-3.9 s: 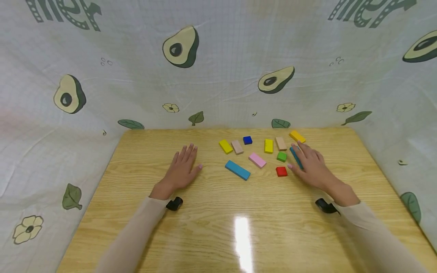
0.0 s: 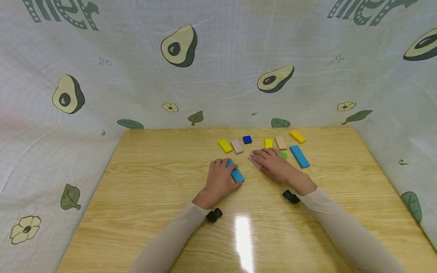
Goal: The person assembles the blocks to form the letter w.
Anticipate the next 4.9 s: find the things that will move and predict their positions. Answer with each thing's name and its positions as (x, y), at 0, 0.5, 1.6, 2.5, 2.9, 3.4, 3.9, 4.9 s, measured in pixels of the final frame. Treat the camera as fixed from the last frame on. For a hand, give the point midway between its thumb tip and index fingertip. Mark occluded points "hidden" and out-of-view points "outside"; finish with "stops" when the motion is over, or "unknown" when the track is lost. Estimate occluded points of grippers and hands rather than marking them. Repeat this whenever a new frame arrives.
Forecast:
long light blue block: (236, 171) (220, 169) (188, 171) stops
pink block: (256, 160) (256, 160) (256, 160) (256, 161) (256, 162) (251, 163) (229, 160) (193, 154)
left hand: (241, 176) (226, 173) (191, 174) (191, 176) stops
right hand: (257, 162) (257, 162) (257, 163) (256, 163) (256, 164) (251, 164) (229, 161) (191, 154)

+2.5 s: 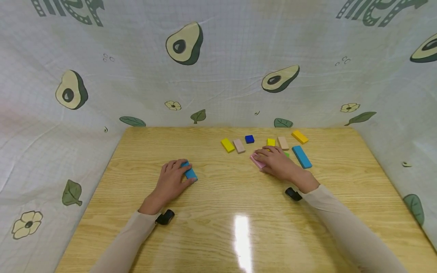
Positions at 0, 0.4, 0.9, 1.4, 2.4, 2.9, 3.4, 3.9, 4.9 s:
pink block: (259, 161) (258, 162) (254, 162) (232, 159) (195, 153) (188, 153) (184, 154) stops
right hand: (259, 163) (258, 164) (253, 164) (232, 161) (193, 153) (184, 152) (181, 153) (179, 154) (200, 156)

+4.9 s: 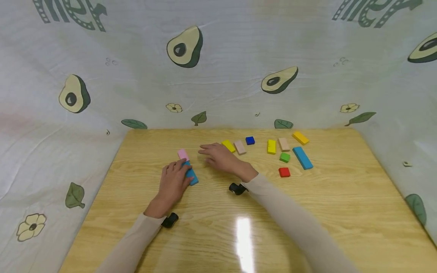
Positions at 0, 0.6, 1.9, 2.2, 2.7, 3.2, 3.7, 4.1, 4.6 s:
red square block: (284, 172) (284, 172) (284, 172) (284, 173) (259, 176) (237, 180) (227, 182) (222, 183) (214, 183)
right hand: (202, 157) (247, 163) (285, 175) (285, 175) (259, 180) (236, 184) (226, 185) (221, 185) (211, 185)

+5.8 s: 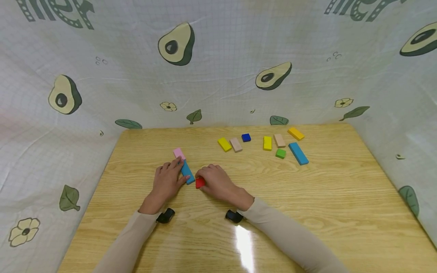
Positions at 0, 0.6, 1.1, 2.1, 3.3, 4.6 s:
beige wooden block: (236, 145) (236, 145) (236, 145) (236, 145) (237, 151) (214, 171)
right hand: (197, 184) (207, 176) (227, 163) (237, 147) (237, 152) (212, 174)

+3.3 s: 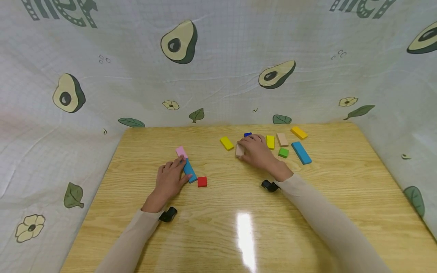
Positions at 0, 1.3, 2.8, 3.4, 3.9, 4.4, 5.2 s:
beige wooden block: (240, 150) (216, 170) (211, 169) stops
right hand: (239, 151) (214, 172) (209, 171) (226, 154) (232, 146) (230, 143) (226, 146)

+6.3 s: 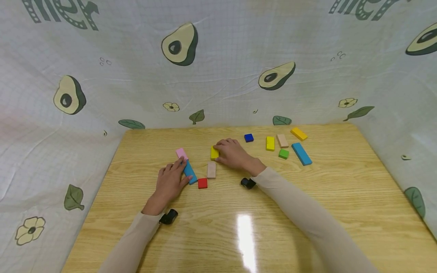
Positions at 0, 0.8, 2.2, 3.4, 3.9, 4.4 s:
right hand: (214, 154) (212, 155) (233, 148) (248, 138) (247, 140) (243, 142)

